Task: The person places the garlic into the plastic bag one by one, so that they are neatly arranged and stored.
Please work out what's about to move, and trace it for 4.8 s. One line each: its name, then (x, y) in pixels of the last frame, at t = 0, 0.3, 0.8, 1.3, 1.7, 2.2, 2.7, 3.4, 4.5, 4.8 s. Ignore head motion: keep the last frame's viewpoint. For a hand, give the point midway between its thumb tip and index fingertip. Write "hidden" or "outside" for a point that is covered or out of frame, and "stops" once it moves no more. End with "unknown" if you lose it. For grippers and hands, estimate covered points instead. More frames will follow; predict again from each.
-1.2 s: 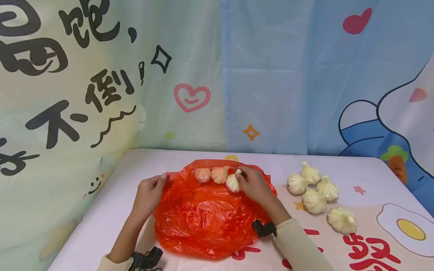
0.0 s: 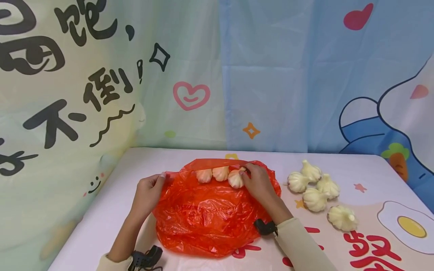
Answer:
right hand: (245, 168) (244, 167) (248, 165) (253, 171) (264, 175) (280, 182) (301, 193) (343, 194) (342, 211) (347, 207)

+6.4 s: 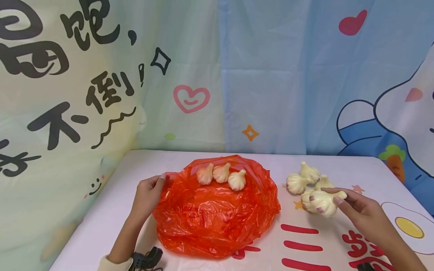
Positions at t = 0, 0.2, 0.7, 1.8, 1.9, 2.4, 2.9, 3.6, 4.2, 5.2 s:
white garlic bulb: (325, 203) (320, 203) (305, 199) (271, 188) (269, 188) (264, 181) (245, 179) (213, 183) (205, 187) (201, 193)
right hand: (332, 192) (328, 191) (313, 187) (277, 178) (275, 178) (271, 170) (252, 170) (220, 176) (212, 180) (208, 187)

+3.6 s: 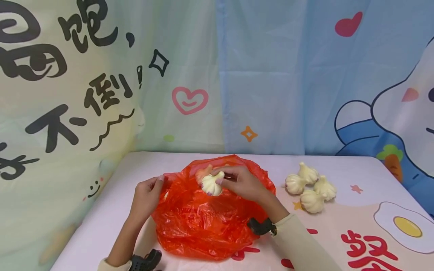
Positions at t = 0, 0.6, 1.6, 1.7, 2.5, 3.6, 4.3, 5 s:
white garlic bulb: (212, 184) (204, 189) (200, 194) (200, 192) (198, 197) stops
right hand: (219, 177) (211, 181) (207, 188) (207, 186) (208, 182) (249, 187) (298, 182) (322, 180)

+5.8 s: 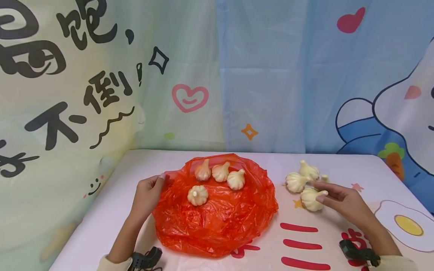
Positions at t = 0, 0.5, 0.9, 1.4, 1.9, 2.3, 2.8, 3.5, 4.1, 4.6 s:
white garlic bulb: (313, 199) (312, 199) (312, 200) (313, 200) (313, 201) (313, 199) (307, 197) (296, 198) (280, 190) (268, 192)
right hand: (317, 186) (313, 190) (312, 190) (312, 190) (315, 188) (315, 187) (311, 185) (299, 184) (285, 179) (273, 180)

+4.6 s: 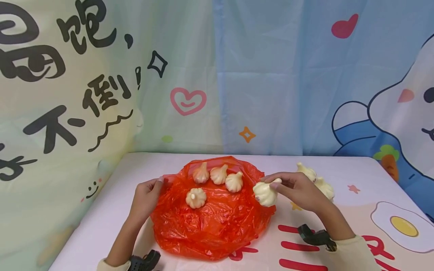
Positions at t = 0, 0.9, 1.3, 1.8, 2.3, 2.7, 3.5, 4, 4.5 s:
white garlic bulb: (265, 193) (249, 187) (239, 184) (232, 182) (219, 189) (214, 194) (212, 194) stops
right hand: (270, 182) (254, 177) (246, 174) (238, 172) (225, 178) (219, 183) (217, 185) (216, 186) (223, 179)

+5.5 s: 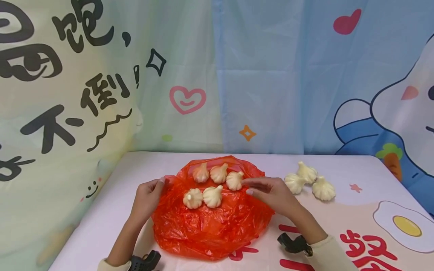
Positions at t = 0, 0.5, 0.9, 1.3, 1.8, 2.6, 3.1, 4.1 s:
right hand: (250, 185) (268, 176) (282, 171) (297, 168) (305, 167) (298, 175) (300, 176) (299, 172)

